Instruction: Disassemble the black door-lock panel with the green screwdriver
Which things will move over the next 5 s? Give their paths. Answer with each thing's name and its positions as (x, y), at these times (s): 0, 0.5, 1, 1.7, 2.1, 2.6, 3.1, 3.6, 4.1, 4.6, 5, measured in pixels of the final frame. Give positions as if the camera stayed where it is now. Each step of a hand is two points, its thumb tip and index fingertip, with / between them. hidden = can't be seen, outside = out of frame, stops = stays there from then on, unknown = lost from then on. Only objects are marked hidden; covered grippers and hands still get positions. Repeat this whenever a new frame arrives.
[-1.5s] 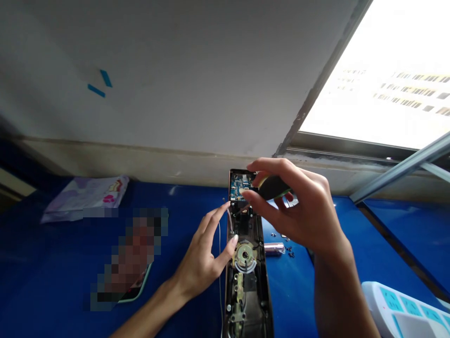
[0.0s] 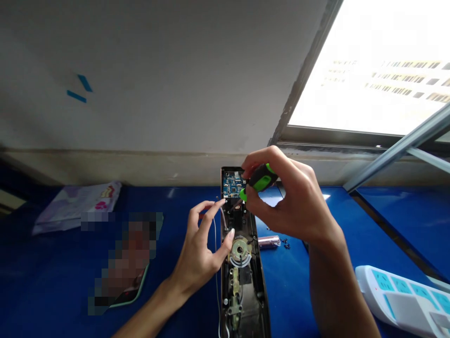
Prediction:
green and black screwdriver: (255, 184) (336, 173) (358, 187) (323, 174) (284, 174) (271, 179) (276, 178) (273, 180) (270, 184) stops
left hand: (228, 229)/(225, 200) (266, 203)/(267, 204) (267, 215)/(271, 224) (261, 199)/(266, 192) (222, 217)/(220, 191) (222, 223)/(204, 197) (222, 225)/(203, 195) unknown
right hand: (254, 191)/(242, 172) (325, 178)/(343, 154) (350, 189)/(344, 175) (313, 176)/(315, 161) (277, 174)/(276, 162) (264, 178)/(263, 168) (270, 177)/(268, 169) (267, 180)/(266, 173) (257, 176)/(255, 176) (254, 179)/(252, 169) (265, 179)/(250, 164)

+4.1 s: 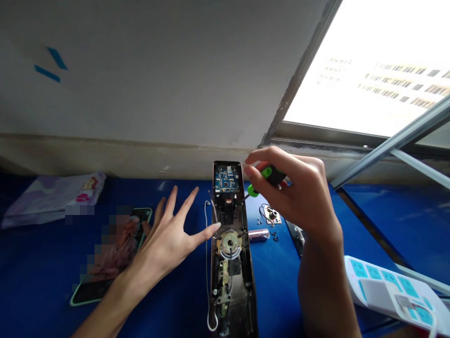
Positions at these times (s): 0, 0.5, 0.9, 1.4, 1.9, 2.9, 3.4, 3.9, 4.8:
green and black screwdriver: (263, 180) (264, 181) (266, 182) (267, 187) (269, 188) (268, 180) stops
left hand: (215, 221)/(194, 188) (217, 222)/(203, 189) (221, 220)/(211, 187) (223, 222)/(212, 186) (221, 221)/(213, 186) (220, 224)/(211, 191) (220, 221)/(212, 192) (219, 221)/(212, 193) (226, 213)/(232, 191)
right hand: (250, 172)/(248, 172) (246, 176)/(245, 165) (258, 175)/(243, 160) (263, 182)/(240, 165) (264, 186)/(242, 161) (261, 183)/(245, 159) (264, 183)/(248, 157) (259, 180)/(246, 161) (266, 179)/(250, 151)

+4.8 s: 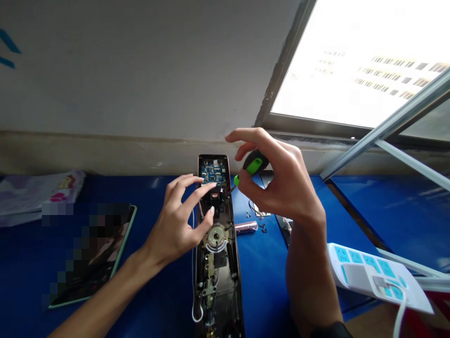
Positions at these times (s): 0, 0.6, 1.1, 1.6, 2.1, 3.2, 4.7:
green and black screwdriver: (247, 171) (249, 168) (277, 160) (285, 161) (284, 164) (308, 179) (243, 152)
left hand: (210, 208)/(216, 185) (215, 204)/(224, 191) (222, 196)/(226, 191) (223, 195)/(225, 198) (218, 196)/(226, 196) (249, 204)/(250, 209) (197, 193)/(186, 164)
right hand: (243, 171)/(225, 141) (239, 164)/(225, 145) (273, 160)/(264, 131) (281, 159)/(271, 132) (280, 160)/(267, 133) (304, 179)/(287, 154) (237, 147)/(234, 114)

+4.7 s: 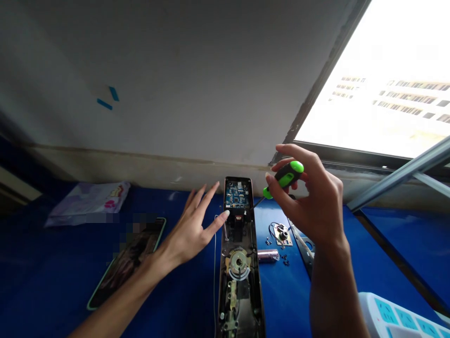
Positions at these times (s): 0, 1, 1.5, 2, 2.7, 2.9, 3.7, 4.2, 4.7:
green and black screwdriver: (278, 183) (272, 184) (271, 190) (274, 189) (277, 195) (274, 190) (283, 193) stops
left hand: (225, 214)/(216, 184) (243, 229)/(246, 206) (243, 227)/(244, 204) (242, 226)/(243, 196) (242, 225)/(243, 200) (241, 225)/(242, 200) (229, 236)/(223, 204) (203, 223)/(194, 201) (202, 226)/(194, 201)
right hand: (272, 177)/(273, 151) (268, 180)/(262, 161) (260, 178)/(265, 184) (268, 179)/(264, 177) (268, 182)/(261, 171) (274, 189)/(263, 164) (279, 183)/(265, 169) (282, 183)/(267, 172) (280, 184)/(267, 173)

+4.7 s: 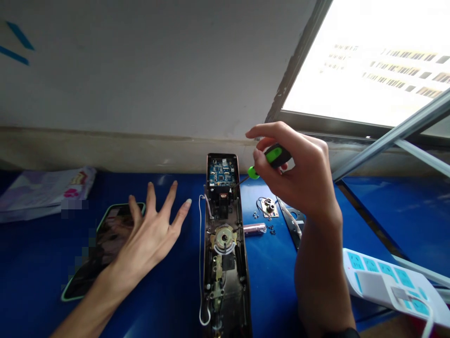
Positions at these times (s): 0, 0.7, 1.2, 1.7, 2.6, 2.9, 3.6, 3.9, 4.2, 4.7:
right hand: (261, 154)/(245, 142) (262, 155)/(247, 143) (262, 156)/(246, 144) (260, 156)/(246, 144) (261, 155)/(249, 143) (261, 154)/(249, 143) (252, 156)/(245, 136) (256, 158)/(246, 130) (265, 161)/(249, 128) (259, 161)/(254, 133)

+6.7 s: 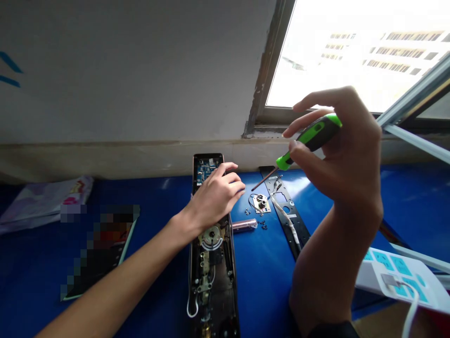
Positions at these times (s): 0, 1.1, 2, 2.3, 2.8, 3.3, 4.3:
green and black screwdriver: (299, 148) (293, 157) (201, 146) (185, 154) (184, 154) (185, 157) (183, 158)
left hand: (242, 188)/(246, 192) (236, 191)/(242, 185) (173, 205)/(168, 188) (174, 208)/(170, 192) (174, 212)/(168, 193) (170, 226)/(162, 200) (197, 204)/(191, 172)
right hand: (291, 147)/(294, 114) (287, 155)/(281, 127) (201, 144)/(192, 118) (185, 156)/(167, 132) (182, 155)/(164, 133) stops

